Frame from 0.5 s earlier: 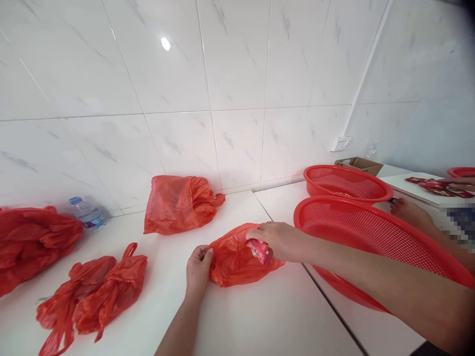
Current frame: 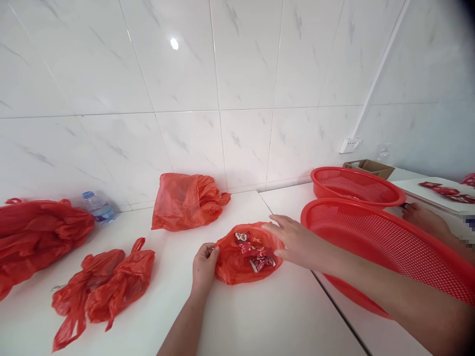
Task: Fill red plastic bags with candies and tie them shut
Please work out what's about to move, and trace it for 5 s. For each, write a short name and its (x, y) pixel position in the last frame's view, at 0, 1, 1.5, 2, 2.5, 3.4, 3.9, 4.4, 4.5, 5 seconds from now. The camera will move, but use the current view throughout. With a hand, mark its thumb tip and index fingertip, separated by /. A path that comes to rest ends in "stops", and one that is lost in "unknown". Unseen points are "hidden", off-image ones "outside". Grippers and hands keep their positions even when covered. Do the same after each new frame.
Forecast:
red plastic bag: (247, 255) (242, 244) (247, 258) (245, 263) (235, 242) (250, 268) (249, 274) (250, 271) (250, 270) (243, 245)
bunch of red wrapped candies: (254, 252) (249, 244) (257, 256) (257, 266) hidden hidden hidden hidden hidden hidden
left hand: (218, 246)/(219, 249) (206, 234)/(201, 226) (227, 299)/(227, 270) (218, 300)/(221, 299) (178, 230)/(176, 231) (248, 249)/(251, 235) (233, 246)/(233, 252) (237, 257)/(241, 258) (236, 256)/(239, 257) (211, 250)/(212, 250)
right hand: (281, 249)/(262, 229) (272, 223)/(277, 195) (281, 239)/(281, 233) (262, 246)/(266, 216) (282, 198)/(279, 202) (252, 226)/(244, 236) (244, 250)/(237, 248) (251, 247)/(241, 242) (249, 244)/(241, 239) (268, 229)/(263, 225)

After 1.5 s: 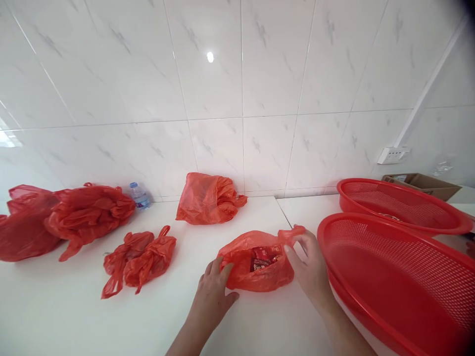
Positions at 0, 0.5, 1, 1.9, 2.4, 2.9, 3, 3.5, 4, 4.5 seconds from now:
red plastic bag: (258, 262) (255, 267) (248, 244) (260, 272) (258, 278) (259, 275) (259, 275) (255, 248) (254, 248) (231, 243)
bunch of red wrapped candies: (264, 258) (263, 267) hidden hidden hidden hidden hidden hidden hidden hidden
left hand: (232, 293)/(236, 267) (224, 291)/(226, 291) (195, 221)/(194, 222) (256, 250)/(260, 237) (243, 245)/(242, 251) (246, 256)/(249, 258) (245, 255)/(248, 257) (222, 246)/(223, 246) (242, 252)/(230, 232) (218, 250)/(221, 244)
right hand: (290, 246)/(291, 240) (270, 250)/(278, 222) (295, 205)/(292, 209) (261, 229)/(253, 237) (252, 251)/(246, 248) (260, 249)/(252, 243) (258, 246)/(252, 240) (280, 235)/(275, 231) (268, 238)/(269, 230) (257, 246)/(255, 240)

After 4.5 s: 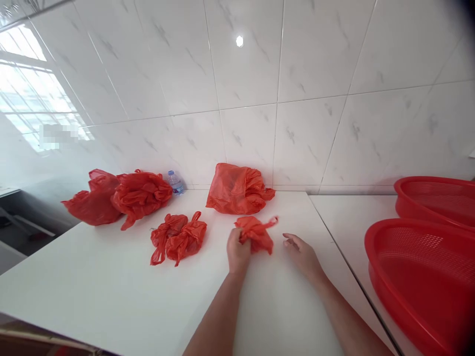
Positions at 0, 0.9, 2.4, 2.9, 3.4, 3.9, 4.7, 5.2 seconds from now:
red plastic bag: (255, 234) (194, 234) stops
red plastic bag: hidden hidden (272, 192) (281, 194) (293, 188) (281, 186) (296, 218) (294, 241)
left hand: (246, 240)/(249, 235) (254, 228)/(253, 211) (243, 202)/(241, 195) (241, 202)/(240, 193) (241, 202)/(239, 194) (244, 205)/(241, 193) (238, 234)/(226, 221) (228, 269)/(227, 256)
right hand: (286, 242)/(283, 235) (278, 233)/(275, 228) (286, 194)/(282, 191) (300, 193)/(296, 192) (315, 192)/(308, 193) (292, 192)/(290, 195) (311, 236)/(308, 239) (318, 266)/(318, 260)

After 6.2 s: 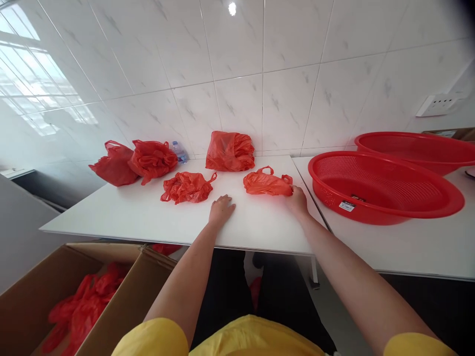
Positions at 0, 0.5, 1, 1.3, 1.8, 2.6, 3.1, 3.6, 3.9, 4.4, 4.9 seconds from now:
red plastic bag: (268, 184) (263, 189) (266, 190) (264, 188) (261, 185) (262, 186) (260, 190) (259, 193) (263, 188) (260, 169) (252, 180)
left hand: (233, 205)/(231, 199) (227, 202)/(223, 197) (227, 202)/(223, 197) (228, 203)/(225, 197) (233, 211)/(233, 201) (233, 209)/(230, 201) (227, 195)/(224, 191) (248, 171)/(247, 165) (240, 173)/(241, 173) (240, 177)/(241, 167) (232, 177)/(229, 172)
right hand: (284, 193)/(283, 189) (289, 202)/(280, 188) (289, 200)/(282, 188) (289, 200)/(282, 189) (280, 194)/(277, 186) (287, 199)/(282, 189) unknown

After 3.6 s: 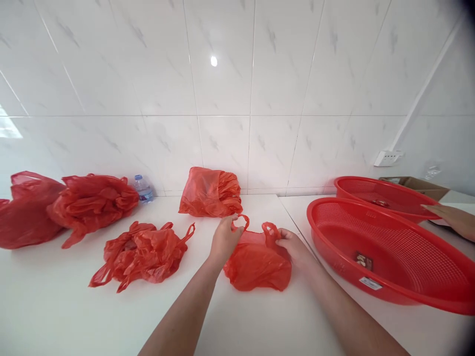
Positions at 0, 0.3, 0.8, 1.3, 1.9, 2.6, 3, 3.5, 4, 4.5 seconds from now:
red plastic bag: (258, 262) (261, 251) (261, 230) (247, 240) (237, 248) (252, 258) (261, 261) (258, 255) stops
left hand: (241, 227)/(238, 217) (228, 227)/(229, 225) (232, 239)/(234, 225) (219, 237)/(214, 228) (258, 269)/(266, 274) (238, 263)/(253, 245) (238, 269)/(254, 256) (229, 253)/(240, 245) (249, 272)/(251, 269) (232, 244)/(225, 228)
right hand: (277, 244)/(274, 238) (289, 230)/(289, 229) (263, 246)/(253, 239) unknown

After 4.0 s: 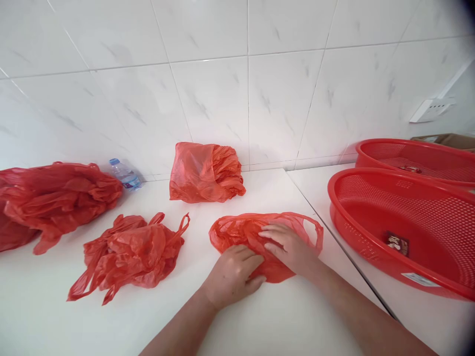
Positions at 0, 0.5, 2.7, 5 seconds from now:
red plastic bag: (263, 244) (265, 245) (262, 249) (267, 256)
bunch of dark red candy packets: (397, 243) (397, 243) (369, 216) (258, 260)
left hand: (258, 271)/(261, 266) (235, 240)/(224, 221) (217, 229)/(209, 217) (218, 230)/(212, 219)
right hand: (268, 242)/(260, 234) (271, 238)/(265, 223) (376, 204)/(373, 209) unknown

